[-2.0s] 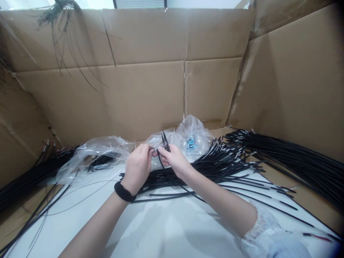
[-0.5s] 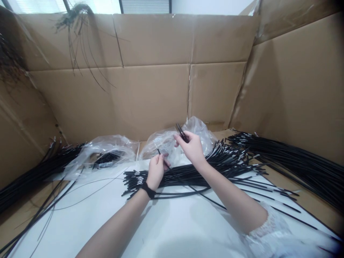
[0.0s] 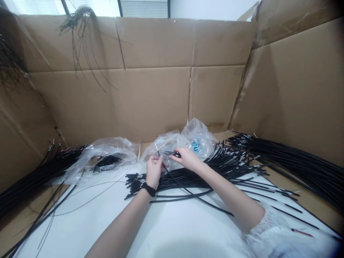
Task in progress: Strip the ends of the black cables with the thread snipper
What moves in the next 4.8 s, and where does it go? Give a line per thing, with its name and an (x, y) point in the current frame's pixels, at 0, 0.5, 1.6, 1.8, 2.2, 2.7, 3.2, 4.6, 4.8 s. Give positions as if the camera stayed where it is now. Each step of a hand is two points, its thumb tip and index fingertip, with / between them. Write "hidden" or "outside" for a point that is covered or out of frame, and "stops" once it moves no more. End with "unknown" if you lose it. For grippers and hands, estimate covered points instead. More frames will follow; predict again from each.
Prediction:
black thread snipper: (174, 153) (166, 151) (163, 154) (168, 150) (167, 152) (161, 154) (162, 155) (162, 148) (162, 151)
black cable: (191, 193) (182, 196) (170, 211) stops
left hand: (165, 154)/(161, 159) (166, 156)/(161, 162) (162, 159)/(159, 164) stops
right hand: (170, 157)/(175, 157) (166, 155)/(170, 152) (164, 156)/(167, 155) (167, 154)/(171, 152) (165, 156)/(170, 155) (162, 157)/(163, 154) (162, 155)/(167, 153) (162, 155)/(164, 157) (162, 155)/(164, 157)

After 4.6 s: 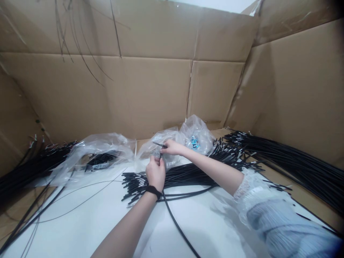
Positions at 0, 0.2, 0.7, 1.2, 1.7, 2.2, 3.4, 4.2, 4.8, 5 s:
black thread snipper: (161, 145) (161, 148) (167, 145) (166, 150) (165, 151) (172, 139) (191, 125) (196, 122) (192, 126) (193, 126)
black cable: (170, 211) (170, 211) (171, 209) (171, 210) (171, 211) (171, 209) (185, 201) (183, 204) stops
small white cable wrap piece: hidden hidden (160, 148) (161, 148) (161, 147) (161, 147) (181, 131) (185, 128) (181, 132) (180, 134)
left hand: (161, 159)/(161, 162) (161, 160)/(161, 162) (160, 159)/(162, 162) (160, 159)/(161, 162) (161, 159)/(160, 163) (162, 157)/(162, 161) (184, 150)/(181, 158) (183, 149)/(185, 159) (180, 154)/(177, 159) (184, 154)/(187, 161)
right hand: (161, 152)/(163, 154) (161, 153)/(163, 155) (162, 147)/(168, 150) (164, 153)/(170, 153) (163, 153)/(168, 154) (165, 144)/(169, 147) (178, 136)/(179, 138) (182, 133)/(180, 137) (178, 138)/(177, 139) (179, 138)/(173, 140)

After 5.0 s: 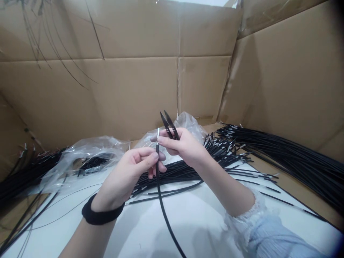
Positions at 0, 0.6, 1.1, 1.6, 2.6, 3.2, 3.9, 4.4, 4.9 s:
black thread snipper: (170, 125) (161, 145) (153, 142) (155, 140) (168, 128) (172, 127) (171, 126) (175, 125) (166, 131)
black cable: (161, 202) (163, 202) (160, 203) (155, 205) (153, 202) (152, 202) (151, 202) (151, 211) (148, 205)
small white cable wrap piece: (158, 134) (153, 135) (149, 133) (152, 130) (161, 133) (162, 134) (165, 133) (169, 135) (157, 134)
left hand: (161, 154)/(166, 160) (160, 153)/(157, 163) (151, 151)/(149, 157) (147, 149)/(149, 148) (161, 150)/(162, 159) (163, 153)/(159, 163) (161, 151)/(161, 163) (164, 159)/(166, 172) (154, 152)/(152, 157)
right hand: (155, 139)/(153, 141) (161, 146)/(169, 159) (155, 143)/(163, 157) (155, 141)/(167, 154) (153, 139)/(155, 140) (157, 141)/(160, 142) (156, 135)/(168, 144) (166, 143)/(159, 145) (157, 139)/(160, 145)

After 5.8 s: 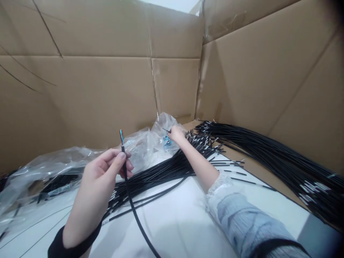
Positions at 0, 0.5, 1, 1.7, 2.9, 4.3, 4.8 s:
black thread snipper: (168, 131) (142, 129) (141, 129) (143, 131) (137, 143) (143, 142) (138, 145)
black cable: (132, 204) (137, 208) (136, 212) (139, 214) (127, 220) (123, 220) (125, 227)
left hand: (128, 154)/(130, 165) (133, 153)/(137, 162) (140, 160)/(143, 171) (143, 164)/(146, 176) (121, 154)/(127, 159) (127, 155)/(125, 155) (129, 162)/(130, 161)
right hand: (168, 135)/(168, 136) (133, 139)/(133, 137) (132, 142)/(137, 149) (132, 147)/(135, 144) (123, 152)/(128, 155) (123, 153)/(134, 153) (128, 148)/(138, 156)

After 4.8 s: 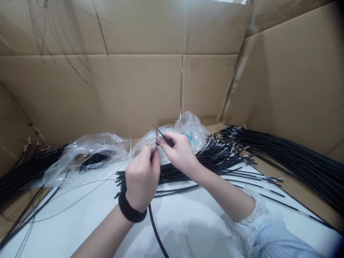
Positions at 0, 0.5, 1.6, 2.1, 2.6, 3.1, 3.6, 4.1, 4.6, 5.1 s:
black thread snipper: (166, 138) (160, 136) (157, 145) (161, 135) (164, 135) (161, 138) (160, 138) (159, 138) (160, 140) (163, 140)
black cable: (150, 209) (155, 204) (149, 206) (153, 200) (153, 202) (147, 203) (137, 204) (140, 204) (140, 205) (133, 206)
left hand: (156, 152)/(157, 151) (151, 149)/(153, 147) (149, 151)/(151, 151) (146, 141)/(145, 139) (151, 144)/(151, 140) (150, 144)/(146, 140) (144, 141)/(147, 141) (148, 145)/(145, 144) (144, 149)/(147, 145) (147, 147)/(152, 145)
right hand: (157, 139)/(164, 148) (155, 138)/(160, 142) (154, 144)/(161, 151) (158, 134)/(163, 143) (157, 137)/(160, 140) (153, 141)/(158, 146) (154, 141)/(158, 147) (152, 140)/(158, 149) (152, 144)/(158, 152) (156, 144)/(160, 149)

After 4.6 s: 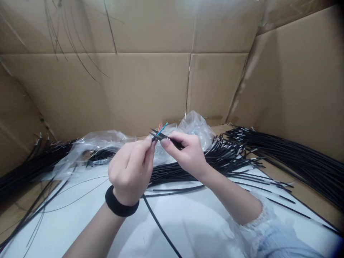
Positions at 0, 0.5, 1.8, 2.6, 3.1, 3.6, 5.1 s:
black thread snipper: (167, 138) (171, 139) (181, 127) (186, 124) (182, 129) (188, 127) (175, 127)
black cable: (147, 202) (140, 203) (148, 203) (143, 216) (145, 213) (146, 200) (157, 198)
left hand: (151, 147)/(154, 144) (154, 145)/(159, 143) (165, 150)/(161, 156) (161, 150)/(163, 144) (158, 148)/(160, 143) (165, 144)/(167, 154) (162, 142)/(158, 145)
right hand: (160, 143)/(165, 150) (164, 143)/(167, 148) (161, 142)/(168, 141) (166, 135)/(170, 137) (165, 136)/(168, 142) (166, 135)/(162, 136) (168, 131)/(166, 131)

